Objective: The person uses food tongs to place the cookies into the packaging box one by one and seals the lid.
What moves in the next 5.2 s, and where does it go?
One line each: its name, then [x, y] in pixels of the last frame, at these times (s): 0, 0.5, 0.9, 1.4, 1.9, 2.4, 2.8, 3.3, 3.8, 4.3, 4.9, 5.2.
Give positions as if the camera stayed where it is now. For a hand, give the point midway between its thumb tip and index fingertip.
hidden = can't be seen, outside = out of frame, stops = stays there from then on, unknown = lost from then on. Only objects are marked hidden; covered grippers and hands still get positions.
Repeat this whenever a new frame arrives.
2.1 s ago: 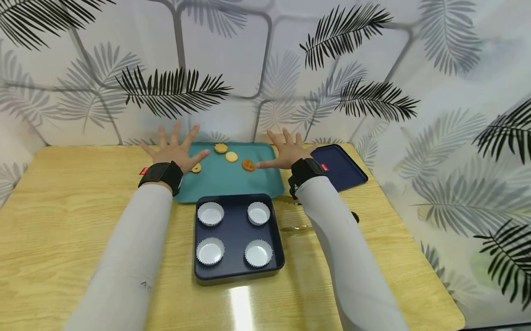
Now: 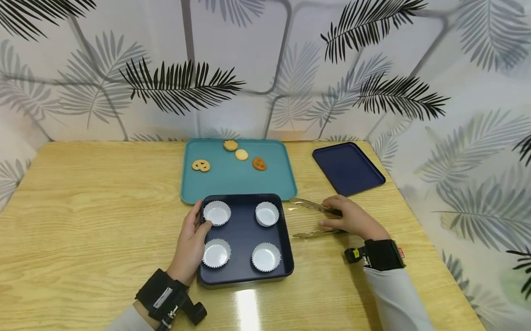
metal food tongs with black handle: [322, 219] [329, 234] [332, 235] [337, 226] [326, 178] [299, 174] [284, 178] [279, 177] [272, 178] [271, 180] stops
right hand: [317, 211] [322, 222] [330, 227] [332, 219] [328, 190] [307, 181] [295, 183] [289, 181] [286, 182] [286, 183] [291, 181] [291, 182]

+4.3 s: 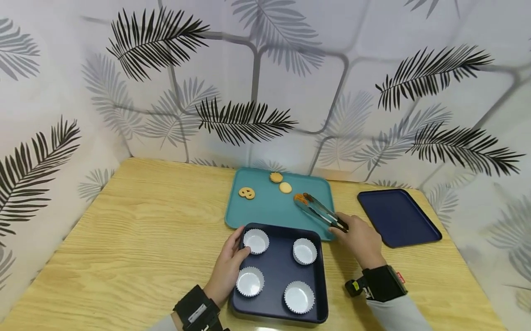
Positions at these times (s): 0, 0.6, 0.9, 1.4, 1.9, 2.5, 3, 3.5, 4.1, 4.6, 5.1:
metal food tongs with black handle: [323, 212] [327, 211] [327, 212] [321, 209] [319, 207] [321, 210] [323, 212] [299, 239] [295, 245] [296, 244] [303, 218]
browned pretzel-shaped cookie: [300, 199] [302, 195] [301, 196] [298, 194] [298, 194] [300, 195] [294, 193] [262, 227] [259, 246] stops
right hand: [328, 218] [333, 217] [333, 217] [328, 215] [325, 214] [326, 215] [329, 218] [311, 240] [304, 246] [306, 244] [314, 223]

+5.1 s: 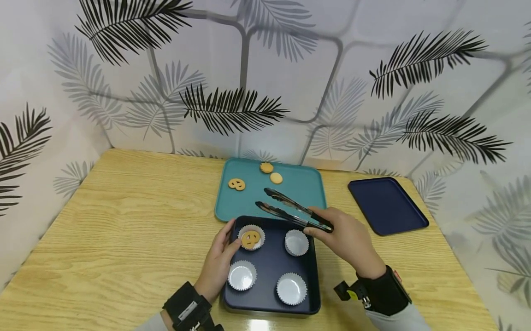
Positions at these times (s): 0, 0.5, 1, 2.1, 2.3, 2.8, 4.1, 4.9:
metal food tongs with black handle: [295, 211] [303, 194] [307, 193] [301, 189] [301, 189] [295, 189] [294, 187] [309, 194]
right hand: [306, 215] [313, 201] [315, 198] [307, 195] [306, 196] [302, 194] [301, 192] [314, 199]

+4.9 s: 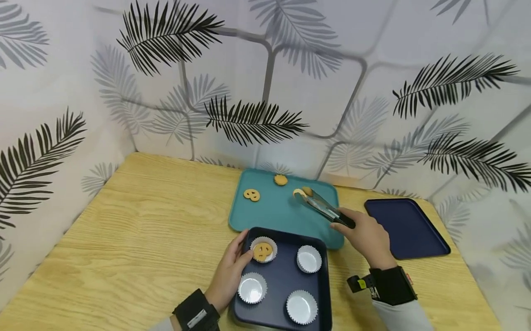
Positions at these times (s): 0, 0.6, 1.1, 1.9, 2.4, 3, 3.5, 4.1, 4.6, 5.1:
metal food tongs with black handle: [325, 209] [358, 242] [350, 269] [349, 270] [350, 253] [330, 229] [314, 215] [305, 198] [297, 192] [298, 191]
pale round cookie: [299, 193] [314, 223] [308, 255] [305, 262] stops
right hand: [330, 214] [360, 243] [355, 265] [353, 267] [351, 250] [335, 231] [322, 217] [311, 205] [303, 198] [306, 197]

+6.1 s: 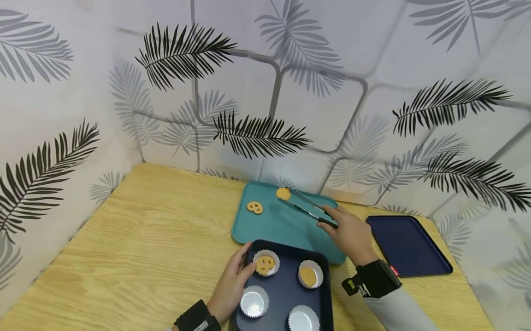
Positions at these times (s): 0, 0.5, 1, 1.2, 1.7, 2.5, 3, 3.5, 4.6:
metal food tongs with black handle: [309, 209] [322, 244] [301, 308] [298, 311] [300, 309] [299, 312] [304, 311] [309, 322] [300, 295]
golden scalloped round cookie: [284, 193] [282, 228] [257, 312] [255, 316] [258, 321] [257, 326] [259, 323] [259, 324] [261, 293]
white fluted paper cup: [254, 302] [254, 302] [254, 302] [254, 302] [257, 290] [260, 299] [262, 290] stops
right hand: [317, 213] [330, 243] [313, 293] [309, 297] [310, 296] [309, 300] [315, 298] [317, 309] [311, 288]

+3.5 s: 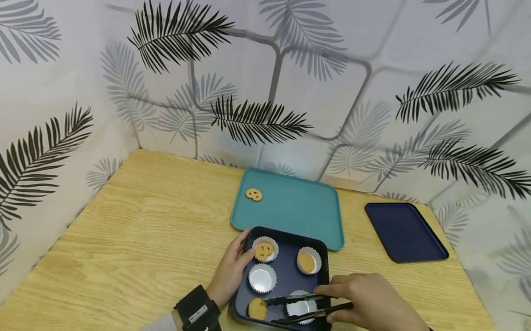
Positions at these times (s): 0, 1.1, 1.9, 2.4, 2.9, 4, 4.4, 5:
metal food tongs with black handle: [307, 307] [298, 281] [300, 287] [309, 265] [293, 216] [278, 198] [278, 199] [287, 199]
golden scalloped round cookie: [257, 309] [260, 280] [258, 279] [257, 285] stops
right hand: [315, 295] [309, 274] [310, 280] [318, 260] [305, 217] [288, 200] [287, 201] [297, 202]

